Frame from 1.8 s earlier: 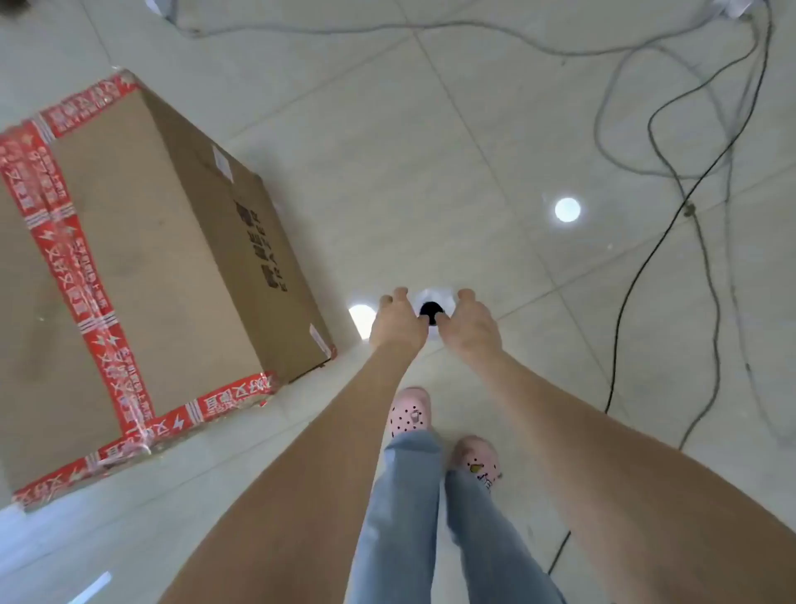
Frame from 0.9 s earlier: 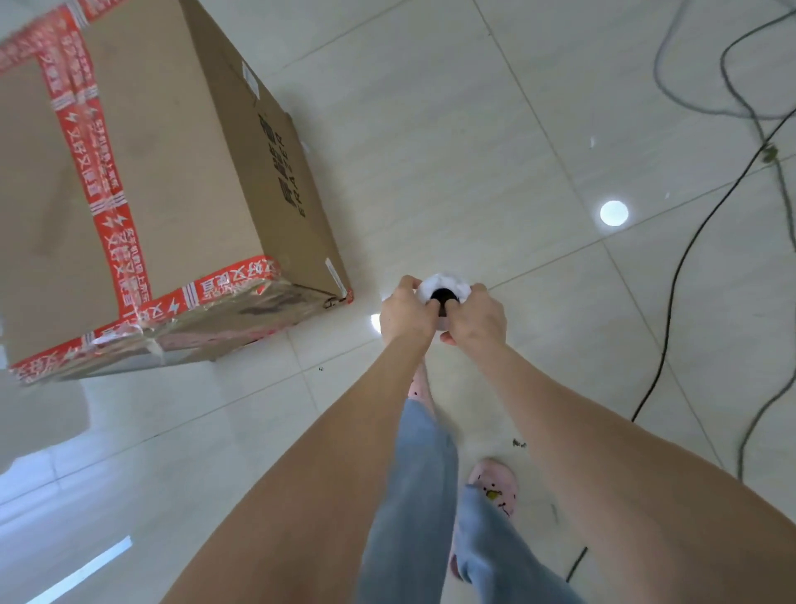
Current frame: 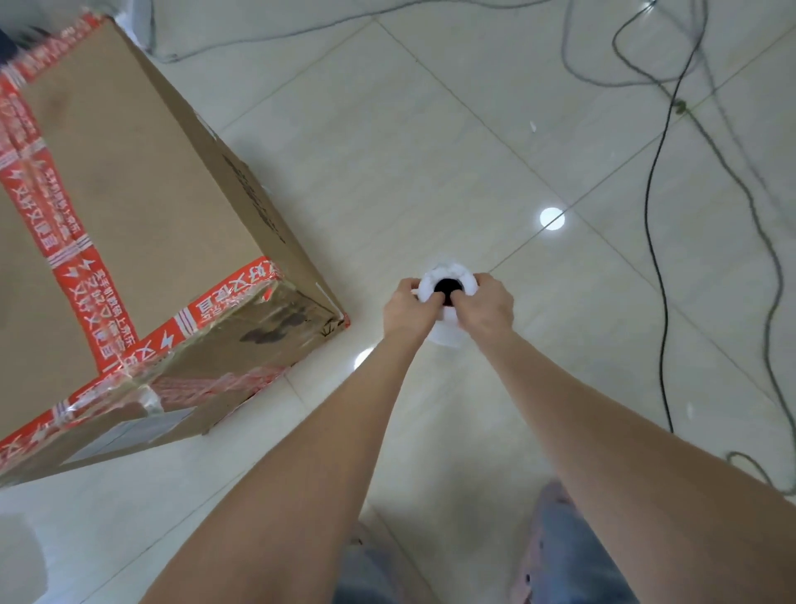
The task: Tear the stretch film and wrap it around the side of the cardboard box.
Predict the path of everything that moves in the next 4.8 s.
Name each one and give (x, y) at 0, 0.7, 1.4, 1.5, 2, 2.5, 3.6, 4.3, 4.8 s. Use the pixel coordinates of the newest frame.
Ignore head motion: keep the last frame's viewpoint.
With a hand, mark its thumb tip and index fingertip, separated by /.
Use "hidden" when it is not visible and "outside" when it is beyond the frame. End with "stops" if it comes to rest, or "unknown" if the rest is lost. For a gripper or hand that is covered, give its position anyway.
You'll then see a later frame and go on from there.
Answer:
white stretch film roll: (448, 303) (450, 294) (446, 306) (447, 308) (448, 321) (447, 317) (455, 314) (462, 311) (464, 304)
left hand: (440, 293)/(429, 286) (434, 251)/(423, 275) (425, 268)/(432, 264) (422, 272)/(431, 269) (435, 308)/(421, 316) (381, 302)/(384, 306) (341, 286)/(341, 286) (330, 287)/(335, 284) (338, 286)/(341, 281)
right hand: (459, 291)/(463, 286) (460, 256)/(458, 254) (461, 307)/(469, 310) (462, 311)/(464, 323) (424, 336)/(422, 341) (431, 302)/(470, 265) (441, 297)/(452, 253) (440, 296)/(483, 257) (447, 284)/(486, 247)

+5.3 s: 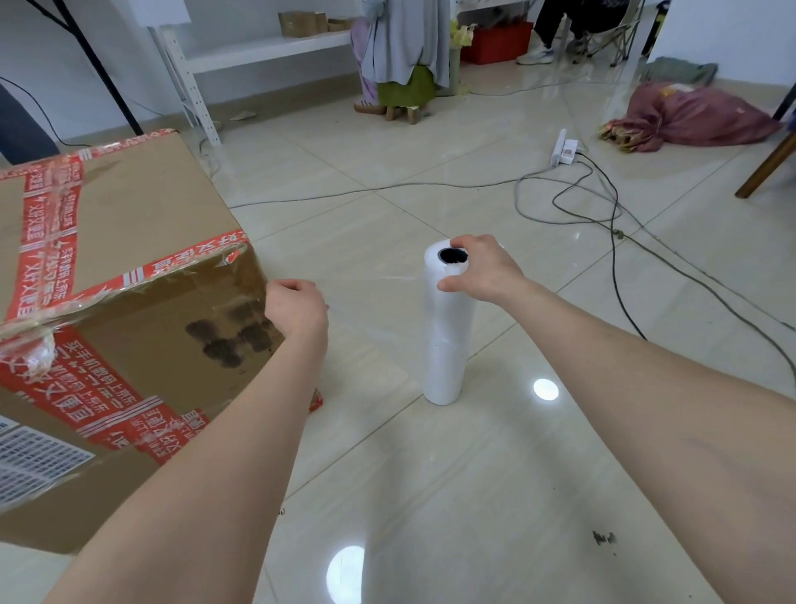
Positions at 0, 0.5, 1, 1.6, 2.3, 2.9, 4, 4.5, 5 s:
left hand: (291, 286)/(297, 284) (361, 280)/(343, 266) (304, 287)/(306, 294) (295, 281)/(294, 288) (287, 324)/(275, 315) (235, 307)/(234, 310) (233, 335)/(262, 296) (222, 344)/(263, 316) (199, 341)/(229, 327)
right hand: (439, 282)/(454, 238) (422, 278)/(446, 232) (435, 282)/(456, 237) (433, 282)/(449, 237) (316, 308)/(321, 305) (287, 285)/(301, 294) (273, 272)/(286, 278) (265, 273)/(285, 279) (298, 372)/(323, 329)

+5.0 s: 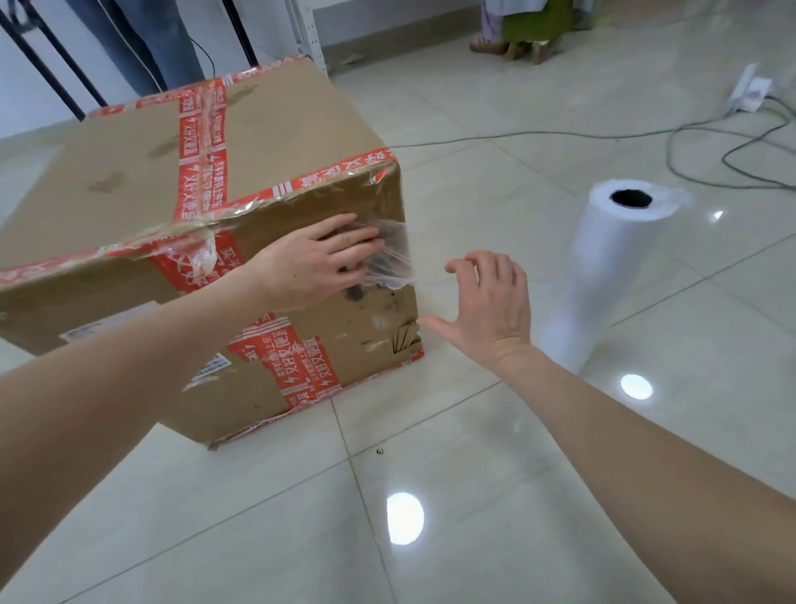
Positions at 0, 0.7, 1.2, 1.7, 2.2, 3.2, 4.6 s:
left hand: (331, 268)/(359, 259) (341, 276)/(360, 265) (380, 290)/(362, 282) (365, 297)/(405, 273) (412, 324)/(443, 306) (397, 355)/(434, 335) (389, 273)/(424, 239)
right hand: (426, 315)/(458, 272) (461, 350)/(462, 355) (412, 428)/(409, 417) (410, 422)/(404, 404) (395, 418)/(391, 400) (442, 379)/(449, 352) (450, 337)/(455, 307)

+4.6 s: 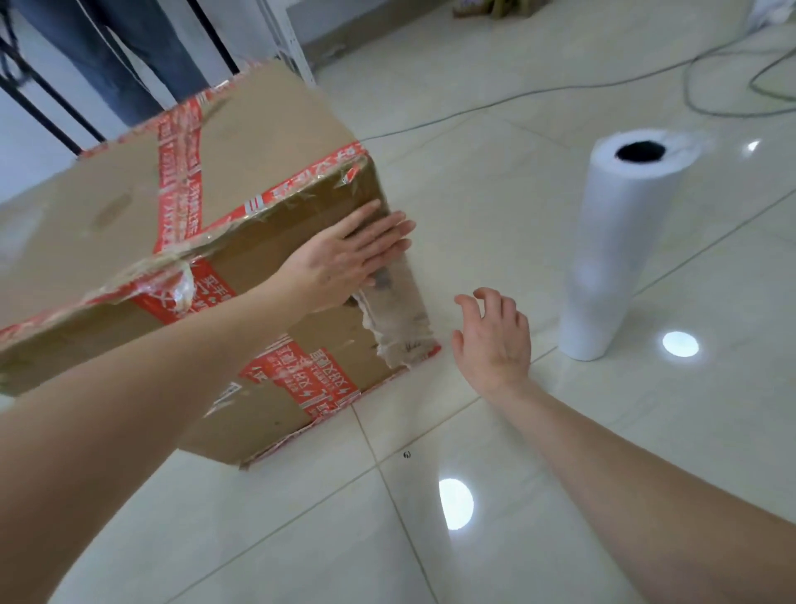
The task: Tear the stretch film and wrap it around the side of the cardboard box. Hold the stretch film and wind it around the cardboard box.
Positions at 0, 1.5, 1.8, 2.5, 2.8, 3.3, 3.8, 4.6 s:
white stretch film roll: (614, 244) (614, 244) (614, 244) (619, 264) (623, 279) (527, 194) (473, 188) (458, 168)
left hand: (385, 274)/(416, 232) (473, 256)/(463, 242) (530, 140)/(509, 143) (616, 128)/(596, 119) (598, 145)/(604, 142) (502, 88)/(490, 86) (441, 99)/(433, 103) (433, 85)/(425, 92)
right hand: (461, 331)/(463, 298) (510, 275)/(505, 239) (556, 171)/(552, 133) (657, 130)/(682, 138) (657, 148)/(649, 162) (540, 77)/(536, 91) (470, 87)/(474, 95) (452, 79)/(457, 87)

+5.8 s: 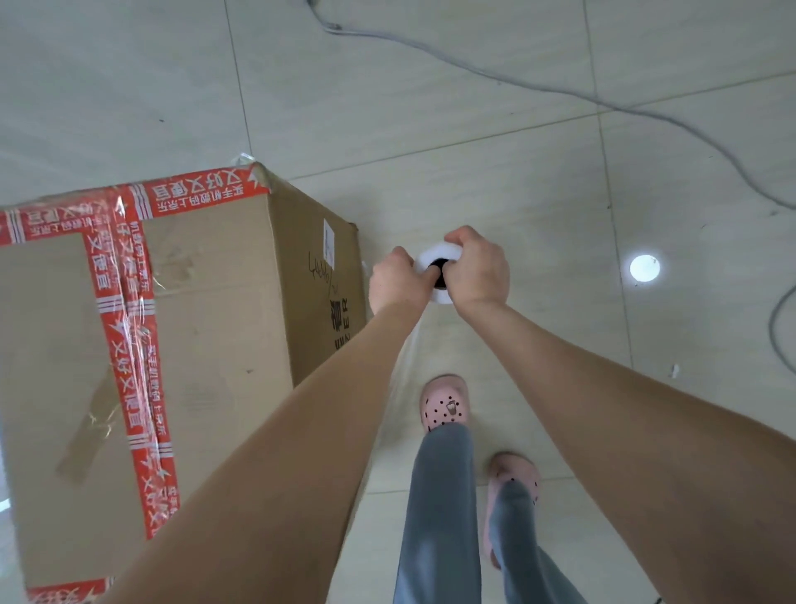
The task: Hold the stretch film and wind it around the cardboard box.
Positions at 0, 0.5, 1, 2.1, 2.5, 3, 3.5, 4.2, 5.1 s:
white stretch film roll: (440, 274) (436, 252) (407, 189) (363, 138) (346, 108) (314, 80) (271, 59) (219, 42) (160, 67)
left hand: (429, 267)/(413, 272) (419, 236)/(430, 218) (389, 178)/(376, 183) (343, 128)/(332, 119) (322, 89)/(317, 89) (290, 70)/(278, 64) (245, 51)/(231, 58) (191, 36)/(185, 41) (125, 60)/(124, 65)
right hand: (459, 260)/(453, 235) (445, 249)/(447, 238) (423, 161)/(412, 149) (370, 118)/(370, 117) (354, 78)/(350, 71) (316, 47)/(309, 43) (268, 36)/(271, 21) outside/(193, 10) (140, 31)/(137, 39)

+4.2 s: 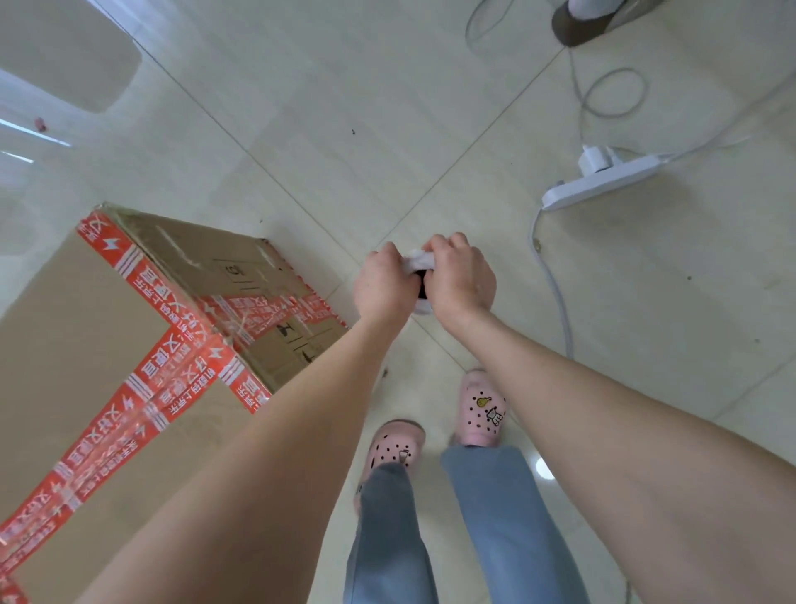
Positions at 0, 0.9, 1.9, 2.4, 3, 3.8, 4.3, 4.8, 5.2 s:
white stretch film roll: (422, 283) (365, 228) (289, 166) (252, 154) (192, 120) (135, 126) (80, 154) (89, 147) (71, 148)
left hand: (405, 272)/(398, 270) (346, 215)/(343, 206) (265, 157)/(263, 156) (236, 153)/(233, 138) (176, 122)/(173, 135) (110, 130)/(114, 132) (72, 165)/(79, 182) (59, 151)/(59, 145) (46, 164)/(57, 164)
right hand: (441, 253)/(430, 250) (381, 209)/(375, 199) (287, 137)/(277, 136) (246, 146)/(254, 137) (187, 87)/(176, 91) (133, 106)/(128, 102) (65, 144)/(84, 134) (79, 148)/(97, 138) (68, 142)/(80, 134)

